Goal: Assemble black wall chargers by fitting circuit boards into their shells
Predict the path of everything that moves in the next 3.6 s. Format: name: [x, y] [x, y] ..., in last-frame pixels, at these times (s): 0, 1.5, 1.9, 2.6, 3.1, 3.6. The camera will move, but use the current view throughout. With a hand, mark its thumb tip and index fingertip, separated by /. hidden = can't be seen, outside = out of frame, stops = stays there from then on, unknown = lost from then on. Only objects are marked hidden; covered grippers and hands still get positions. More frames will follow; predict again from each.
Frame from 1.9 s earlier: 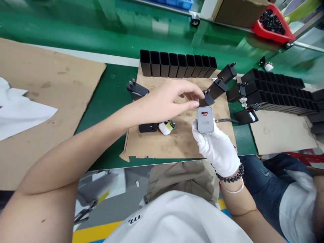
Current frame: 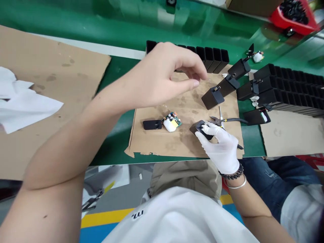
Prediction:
black wall charger: [201, 130] hidden [221, 16] outside stops
black charger shell: [151, 47] [151, 47] [151, 47] [151, 47] [151, 47] [182, 103]
circuit board with plug cap: hidden hidden hidden hidden [202, 132] [224, 124]
left hand: [202, 83]/[205, 83] [207, 129]/[205, 123] [196, 152]/[199, 141] [200, 159]/[199, 149] [155, 66]/[157, 34] [181, 117]/[187, 78]
right hand: [199, 133]/[200, 131] [255, 39]/[240, 39] [204, 28]/[208, 25] [227, 17]/[231, 17] [203, 132]/[202, 132] [227, 124]/[218, 116]

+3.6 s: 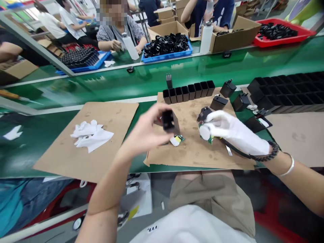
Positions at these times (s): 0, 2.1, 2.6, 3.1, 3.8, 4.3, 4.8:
black charger shell: [170, 122] [218, 158] [218, 159] [216, 158] [207, 152] [205, 158] [200, 148]
circuit board with plug cap: [206, 132] [251, 168] [245, 167] [240, 166] [215, 154] [210, 158] [203, 145]
left hand: [172, 130]/[171, 108] [224, 171]/[247, 147] [230, 171]/[248, 147] [229, 173]/[238, 146] [216, 169]/[212, 141] [211, 173]/[210, 148] [203, 154]/[200, 140]
right hand: [205, 131]/[202, 127] [246, 178]/[259, 172] unknown

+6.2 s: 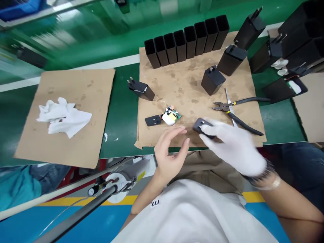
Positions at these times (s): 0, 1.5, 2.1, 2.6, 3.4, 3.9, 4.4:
black charger shell: [203, 128] [202, 123] [204, 124] [201, 126] [204, 126] [204, 127] [213, 128]
left hand: [185, 141]/[185, 131] [185, 129]/[186, 114] [199, 127]/[203, 113] [199, 130]/[205, 119] [200, 131]/[206, 121] [200, 132]/[205, 122] [198, 134]/[198, 116]
right hand: [205, 134]/[198, 127] [197, 136]/[193, 121] [204, 129]/[201, 114] [202, 126]/[198, 121] [204, 131]/[203, 121] [207, 132]/[201, 127] [209, 133]/[201, 126]

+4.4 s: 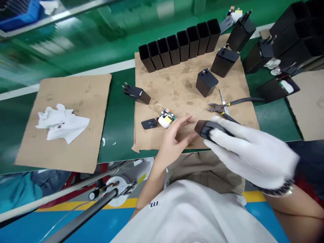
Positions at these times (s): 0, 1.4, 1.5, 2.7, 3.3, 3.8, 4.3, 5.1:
black charger shell: [208, 130] [202, 126] [202, 127] [176, 80] [173, 85] [170, 89] [172, 91] [182, 42]
circuit board with plug cap: [235, 15] [235, 15] [235, 15] [235, 15] [235, 15] [235, 15] [235, 15] [87, 27]
left hand: [194, 135]/[193, 118] [188, 128]/[189, 122] [187, 129]/[189, 123] [111, 137]/[110, 136] [111, 137]/[109, 135] [114, 133]/[112, 129] [130, 56]/[119, 37] [113, 31]/[108, 31]
right hand: [204, 135]/[196, 128] [200, 129]/[197, 126] [200, 129]/[198, 126] [203, 80]/[178, 85] [179, 91]/[175, 81] [178, 94]/[173, 84] [179, 95]/[173, 86] [199, 39]/[174, 61]

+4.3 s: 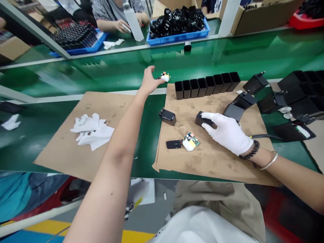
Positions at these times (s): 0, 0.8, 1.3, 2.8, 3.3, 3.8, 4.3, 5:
black charger shell: [204, 119] [242, 101] [232, 55] [221, 70] stops
black charger shell: [179, 90] [179, 90] [179, 90] [179, 90] [179, 90] [179, 90] [182, 79] [227, 165]
circuit board with plug cap: [165, 77] [159, 74] [223, 121] [237, 162] [233, 157] [247, 164] [260, 162] [250, 167]
left hand: [162, 82]/[157, 69] [157, 66]/[153, 65] [213, 109]/[205, 109] unknown
right hand: [205, 121]/[200, 113] [240, 91]/[218, 102] [238, 48]/[228, 49] [253, 165]/[232, 147] [242, 156]/[229, 143] [263, 167]/[245, 151] [274, 158]/[254, 152] [261, 202]/[263, 188]

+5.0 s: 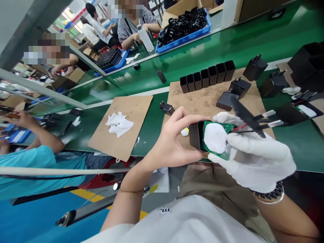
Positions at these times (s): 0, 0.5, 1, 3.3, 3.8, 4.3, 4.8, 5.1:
circuit board with plug cap: [217, 138] [221, 143] [223, 144] hidden [216, 140] [213, 141] [210, 141] [210, 143]
left hand: [205, 150]/[212, 125] [205, 153]/[216, 127] [213, 156]/[219, 127] [211, 154]/[217, 125] [211, 154]/[215, 125] [210, 156]/[208, 127] [207, 151]/[208, 126] [208, 152]/[208, 129]
right hand: [208, 154]/[210, 143] [220, 160]/[215, 148] [222, 159]/[217, 153] unknown

